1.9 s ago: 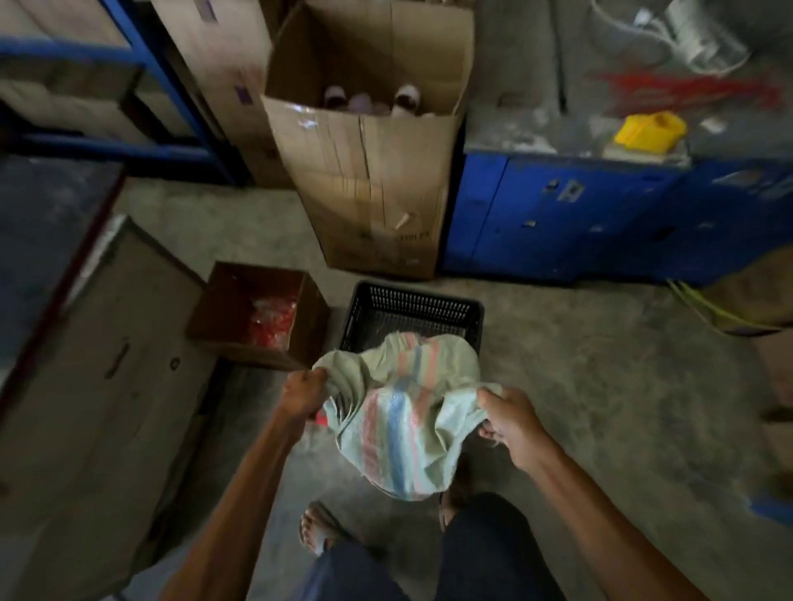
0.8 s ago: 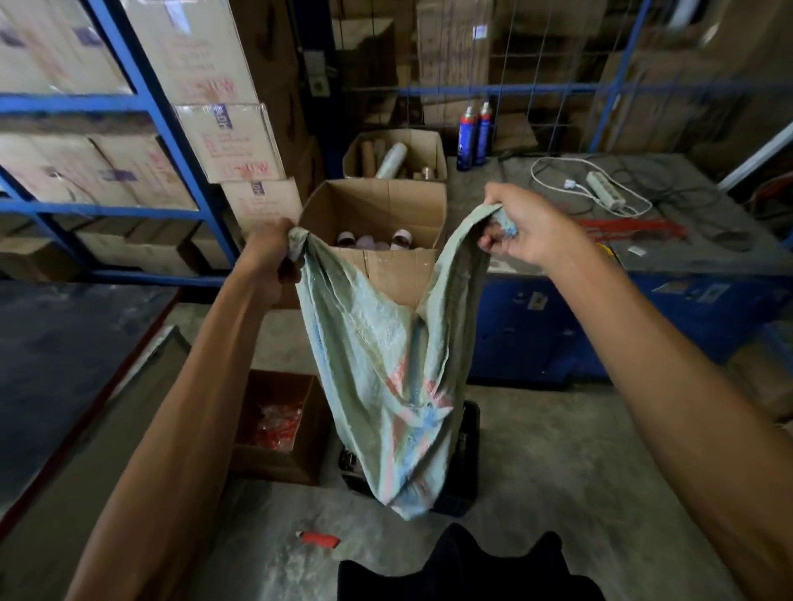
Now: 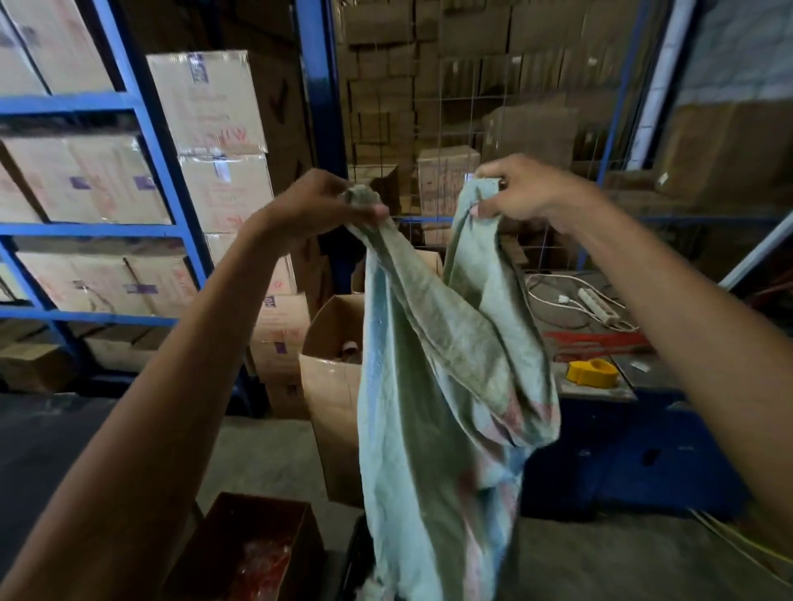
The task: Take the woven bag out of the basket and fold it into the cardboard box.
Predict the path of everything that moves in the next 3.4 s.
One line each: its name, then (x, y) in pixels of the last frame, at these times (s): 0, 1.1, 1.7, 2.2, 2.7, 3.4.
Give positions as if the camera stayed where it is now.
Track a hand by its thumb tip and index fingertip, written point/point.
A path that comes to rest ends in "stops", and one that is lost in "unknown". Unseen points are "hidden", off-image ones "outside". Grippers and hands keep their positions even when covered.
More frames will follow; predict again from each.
pale green striped woven bag: (440, 397) (451, 425) (463, 445) (456, 406) (454, 323) (404, 344)
left hand: (377, 207)/(371, 216) (439, 274)/(428, 264) (489, 309)/(470, 279) (468, 460)/(462, 416) (482, 310)/(465, 294) (358, 284)/(380, 289)
right hand: (469, 215)/(465, 194) (486, 278)/(483, 259) (459, 387)/(476, 336) (448, 354)/(459, 326) (479, 477)/(490, 392) (487, 390)/(489, 360)

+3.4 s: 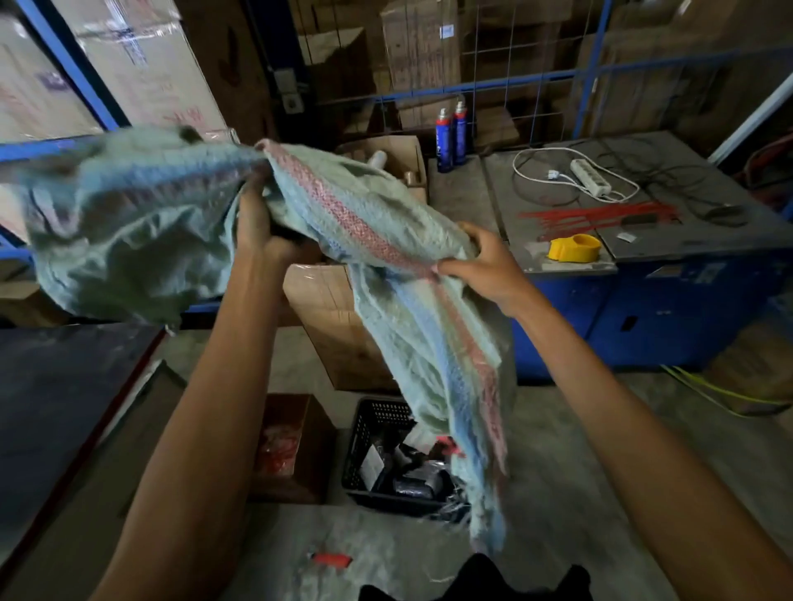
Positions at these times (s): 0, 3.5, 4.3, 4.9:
pale green striped woven bag: (341, 229) (157, 379) (270, 441) (271, 442)
left hand: (274, 164)/(307, 169) (130, 383)/(124, 394) (282, 452)/(262, 440) (229, 466)/(211, 464)
right hand: (433, 268)/(437, 238) (158, 387)/(186, 349) (298, 464)/(303, 454) (258, 449)/(255, 430)

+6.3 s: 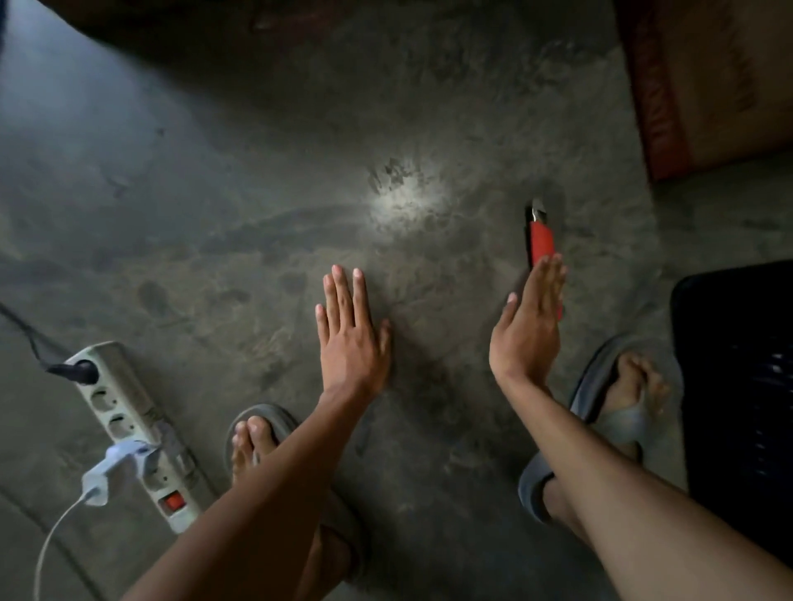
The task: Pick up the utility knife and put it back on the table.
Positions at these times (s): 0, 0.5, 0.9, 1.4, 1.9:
red utility knife: (541, 248) (546, 245) (517, 262) hidden hidden
left hand: (383, 318)/(350, 272) (383, 332)/(347, 271) (332, 320)/(301, 240) unknown
right hand: (517, 295)/(551, 260) (546, 267)/(555, 254) (524, 303)/(541, 282) unknown

